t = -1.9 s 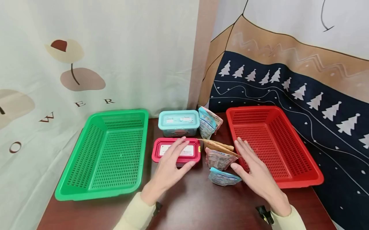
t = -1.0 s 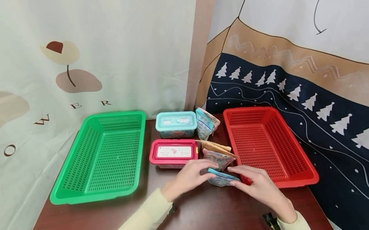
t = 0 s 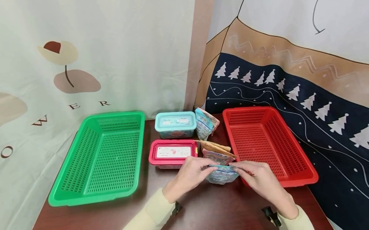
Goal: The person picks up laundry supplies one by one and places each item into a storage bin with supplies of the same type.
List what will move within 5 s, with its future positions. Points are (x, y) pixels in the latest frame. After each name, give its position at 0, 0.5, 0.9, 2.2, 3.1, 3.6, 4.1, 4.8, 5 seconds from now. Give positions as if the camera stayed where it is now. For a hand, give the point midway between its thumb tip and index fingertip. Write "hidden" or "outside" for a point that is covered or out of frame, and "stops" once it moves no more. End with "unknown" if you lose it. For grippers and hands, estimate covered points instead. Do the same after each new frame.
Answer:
blue laundry pod pouch: (223, 174) (230, 169) (237, 164) (252, 122) (245, 124) stops
left hand: (214, 169) (223, 162) (230, 154) (245, 113) (234, 117) (245, 112) (226, 113) (206, 147) (208, 152)
right hand: (228, 169) (239, 162) (247, 155) (263, 111) (249, 115) (249, 114) (254, 118) (232, 151) (227, 156)

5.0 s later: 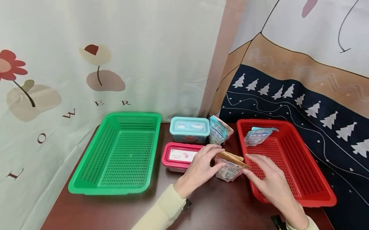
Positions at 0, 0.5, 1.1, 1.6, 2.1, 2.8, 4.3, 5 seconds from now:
pink laundry pod pouch: (229, 171) (229, 171) (227, 170) (228, 171) (231, 171) (240, 165) (274, 143) (263, 143)
left hand: (220, 158) (219, 159) (217, 160) (217, 161) (221, 160) (232, 153) (273, 129) (256, 131)
right hand: (240, 164) (233, 167) (230, 165) (232, 166) (238, 163) (252, 154) (293, 129) (275, 133)

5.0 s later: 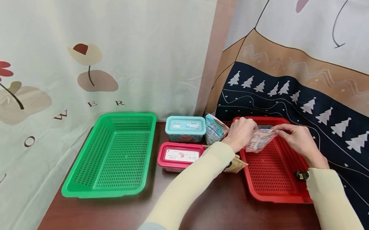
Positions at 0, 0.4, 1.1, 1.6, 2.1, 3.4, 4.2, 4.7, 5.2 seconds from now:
yellow laundry pouch: (236, 165) (236, 165) (236, 165) (236, 165) (236, 165) (236, 165) (236, 165) (227, 159) (227, 160)
left hand: (252, 129) (246, 131) (247, 133) (247, 128) (234, 128) (211, 145) (212, 149) stops
right hand: (271, 130) (267, 132) (265, 134) (265, 132) (264, 135) (246, 151) (235, 163) stops

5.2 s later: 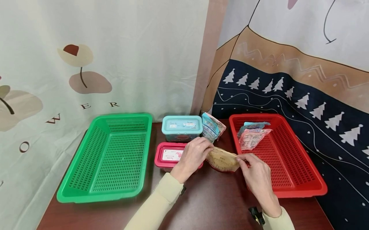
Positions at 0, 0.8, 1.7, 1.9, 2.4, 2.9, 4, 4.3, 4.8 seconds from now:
yellow laundry pouch: (223, 160) (225, 160) (232, 158) (236, 156) (250, 151) (270, 144) (263, 144) (261, 145) (261, 146)
left hand: (209, 149) (211, 149) (220, 147) (224, 145) (238, 138) (259, 131) (252, 137) (249, 138) (250, 140)
right hand: (233, 159) (238, 157) (250, 150) (255, 148) (269, 140) (291, 131) (278, 136) (276, 137) (275, 138)

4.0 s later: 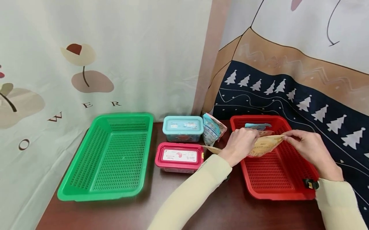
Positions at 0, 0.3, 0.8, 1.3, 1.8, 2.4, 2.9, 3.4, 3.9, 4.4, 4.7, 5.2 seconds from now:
left hand: (253, 138) (250, 139) (251, 141) (252, 143) (256, 139) (246, 135) (219, 136) (203, 141) (201, 145) (202, 145) (205, 144) (206, 146)
right hand: (280, 137) (278, 139) (276, 140) (275, 140) (273, 140) (275, 136) (277, 139) (265, 143) (247, 147) (229, 150) (224, 150) (222, 151)

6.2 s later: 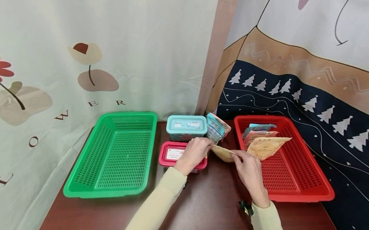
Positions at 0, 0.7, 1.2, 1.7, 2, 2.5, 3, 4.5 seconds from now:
yellow laundry pouch: (224, 153) (224, 155) (228, 155) (232, 155) (237, 156) (253, 156) (269, 157) (272, 156)
left hand: (209, 146) (211, 145) (215, 144) (219, 144) (224, 143) (240, 144) (258, 149) (262, 152)
right hand: (228, 153) (231, 153) (238, 152) (245, 151) (251, 149) (269, 146) (285, 145) (287, 150)

